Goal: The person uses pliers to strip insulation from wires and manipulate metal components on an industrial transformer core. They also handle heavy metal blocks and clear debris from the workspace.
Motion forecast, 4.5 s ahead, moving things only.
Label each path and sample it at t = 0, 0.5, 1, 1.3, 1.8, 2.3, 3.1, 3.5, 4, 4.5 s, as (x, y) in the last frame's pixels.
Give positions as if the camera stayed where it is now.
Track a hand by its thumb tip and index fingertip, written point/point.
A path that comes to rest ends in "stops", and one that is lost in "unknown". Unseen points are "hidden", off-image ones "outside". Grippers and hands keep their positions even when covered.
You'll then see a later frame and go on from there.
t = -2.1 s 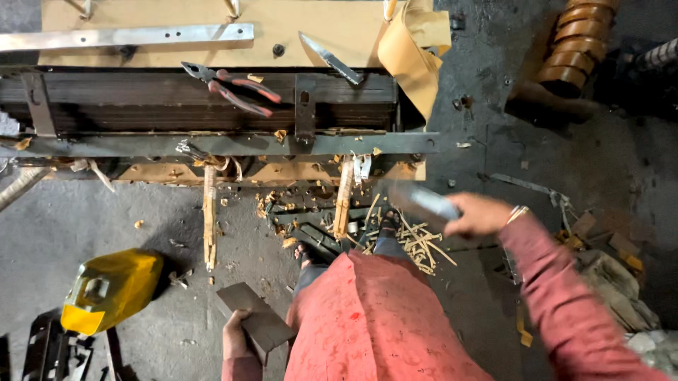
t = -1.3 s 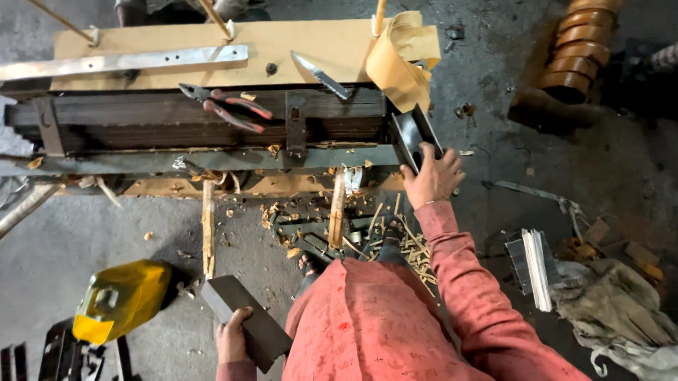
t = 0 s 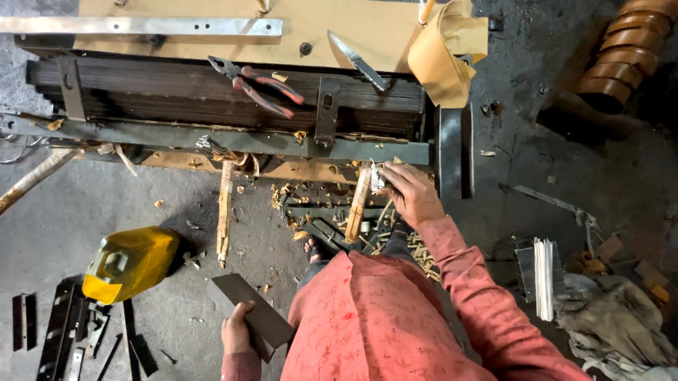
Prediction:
dark steel channel piece: (252, 313) (241, 316) (242, 289) (259, 280) (275, 276) (237, 274) (181, 143) (193, 141) (177, 140) (177, 140)
red-handled pliers: (248, 81) (248, 81) (248, 81) (248, 81) (248, 81) (248, 81) (248, 81) (248, 81) (233, 79) (397, 244)
flat silver wire ends: (377, 179) (382, 168) (378, 164) (374, 177) stops
left hand: (247, 303)/(250, 303) (238, 307)/(241, 311) (243, 279)/(244, 276) (261, 271)/(260, 266) (273, 265)/(276, 264) (232, 263)/(237, 261) (180, 156)/(184, 112) (193, 158)/(205, 141) (184, 171)/(170, 149) (291, 245)/(287, 232)
right hand: (379, 190)/(381, 169) (388, 178)/(390, 167) (382, 174)/(386, 159) (376, 241)/(375, 198) (359, 271)/(357, 233) (349, 294)/(324, 238) (397, 264)/(402, 244) (388, 267)/(398, 238) (272, 105)/(252, 57) (403, 277)/(406, 263)

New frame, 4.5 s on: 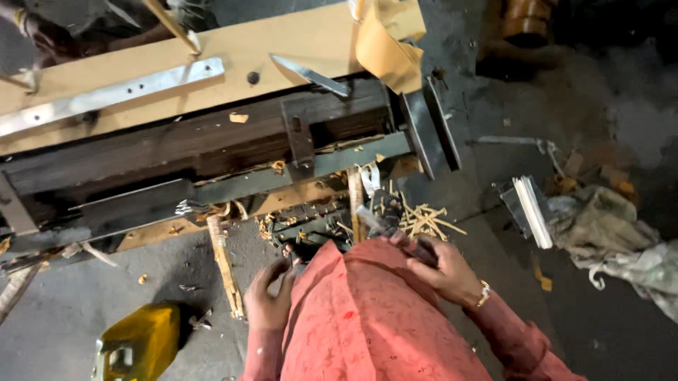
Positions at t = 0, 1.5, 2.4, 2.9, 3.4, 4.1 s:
red-handled pliers: (394, 234) (420, 222) (412, 228) stops
left hand: (291, 271)/(283, 260) (356, 186)/(360, 191) stops

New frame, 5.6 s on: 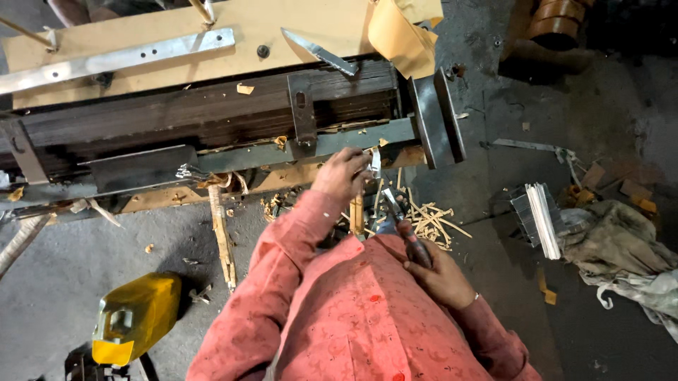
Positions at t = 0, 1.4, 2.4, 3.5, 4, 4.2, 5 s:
red-handled pliers: (404, 225) (406, 215) (435, 219) (412, 212) (411, 223) stops
left hand: (369, 172)/(369, 155) (365, 167)/(368, 173) (363, 155)/(351, 163) (359, 172)/(359, 170) (375, 183)/(379, 185) (375, 185)/(373, 180) (371, 186)/(371, 185)
right hand: (406, 265)/(411, 256) (406, 259)/(406, 249) (429, 253)/(433, 234) (424, 250)/(424, 230) (418, 266)/(414, 247) (415, 268)/(416, 251) (414, 263)/(416, 253)

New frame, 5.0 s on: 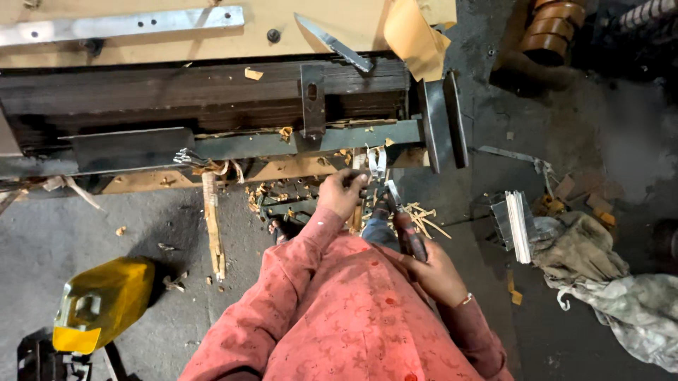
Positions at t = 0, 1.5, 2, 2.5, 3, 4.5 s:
red-handled pliers: (402, 217) (407, 193) (412, 199) (421, 184) (402, 187) (429, 218)
flat silver wire ends: (377, 161) (375, 164) (369, 165) (366, 169) (361, 157) (384, 165)
left hand: (364, 178)/(364, 177) (416, 202)/(426, 188) (419, 193)/(432, 163) (418, 179)/(425, 154) (405, 181)/(406, 160) (425, 239)/(437, 203)
right hand: (402, 259)/(404, 248) (419, 231)/(417, 230) (419, 205)/(411, 216) (429, 178)/(414, 180) (398, 206)/(417, 175) (450, 240)/(461, 211)

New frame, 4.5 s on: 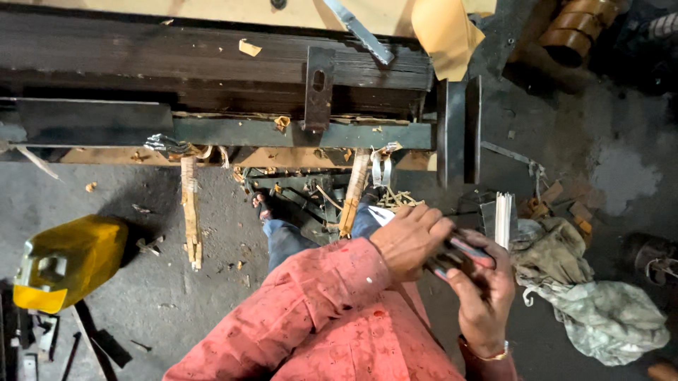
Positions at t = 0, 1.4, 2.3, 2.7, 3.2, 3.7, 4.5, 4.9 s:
red-handled pliers: (434, 243) (276, 141) (219, 36) (227, 40) (421, 220) (411, 236) (411, 222) (423, 200)
flat silver wire ends: (381, 168) (381, 168) (381, 168) (381, 168) (381, 168) (381, 168) (399, 181) (391, 174)
left hand: (425, 262)/(446, 228) (289, 174)/(271, 146) (239, 90)/(199, 35) (236, 92)/(197, 35) (418, 256)/(404, 199) (408, 244)/(410, 235) (415, 226)/(410, 226) (425, 195)/(429, 204)
right hand: (454, 274)/(473, 244) (400, 272)/(409, 239) (469, 193)/(497, 171) (444, 196)/(463, 180) (374, 290)/(388, 213) (412, 283)/(413, 260) (406, 277)/(404, 242) (454, 227)/(426, 196)

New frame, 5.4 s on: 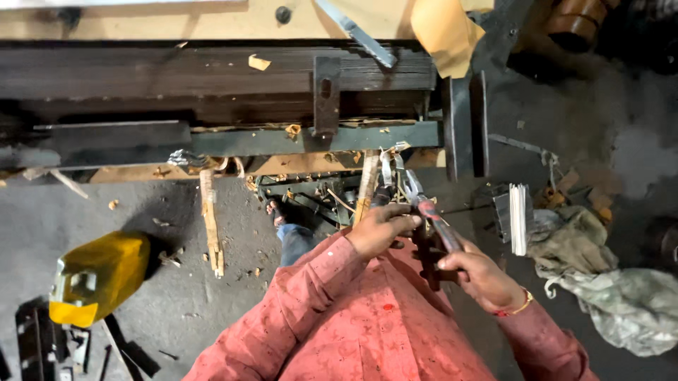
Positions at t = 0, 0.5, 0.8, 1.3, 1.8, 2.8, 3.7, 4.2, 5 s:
red-handled pliers: (425, 214) (427, 195) (426, 185) (419, 162) (437, 198) (430, 163) (421, 228) (446, 181) (428, 151)
flat silver wire ends: (392, 167) (391, 164) (385, 159) (364, 155) (381, 164) (374, 169) (383, 170) (383, 170) (375, 168)
left hand: (415, 222)/(413, 212) (411, 207)/(415, 194) (414, 195)/(414, 186) (423, 151)/(436, 160) (446, 206)/(445, 198) (439, 168)/(433, 168) (438, 229)/(424, 219) (455, 189)/(458, 160) (434, 161)/(436, 164)
right hand: (440, 259)/(424, 225) (467, 229)/(432, 193) (461, 201)/(420, 173) (451, 159)/(418, 164) (467, 258)/(469, 224) (460, 177)/(471, 167) (439, 279)/(429, 255) (480, 232)/(469, 199) (475, 175)/(462, 162)

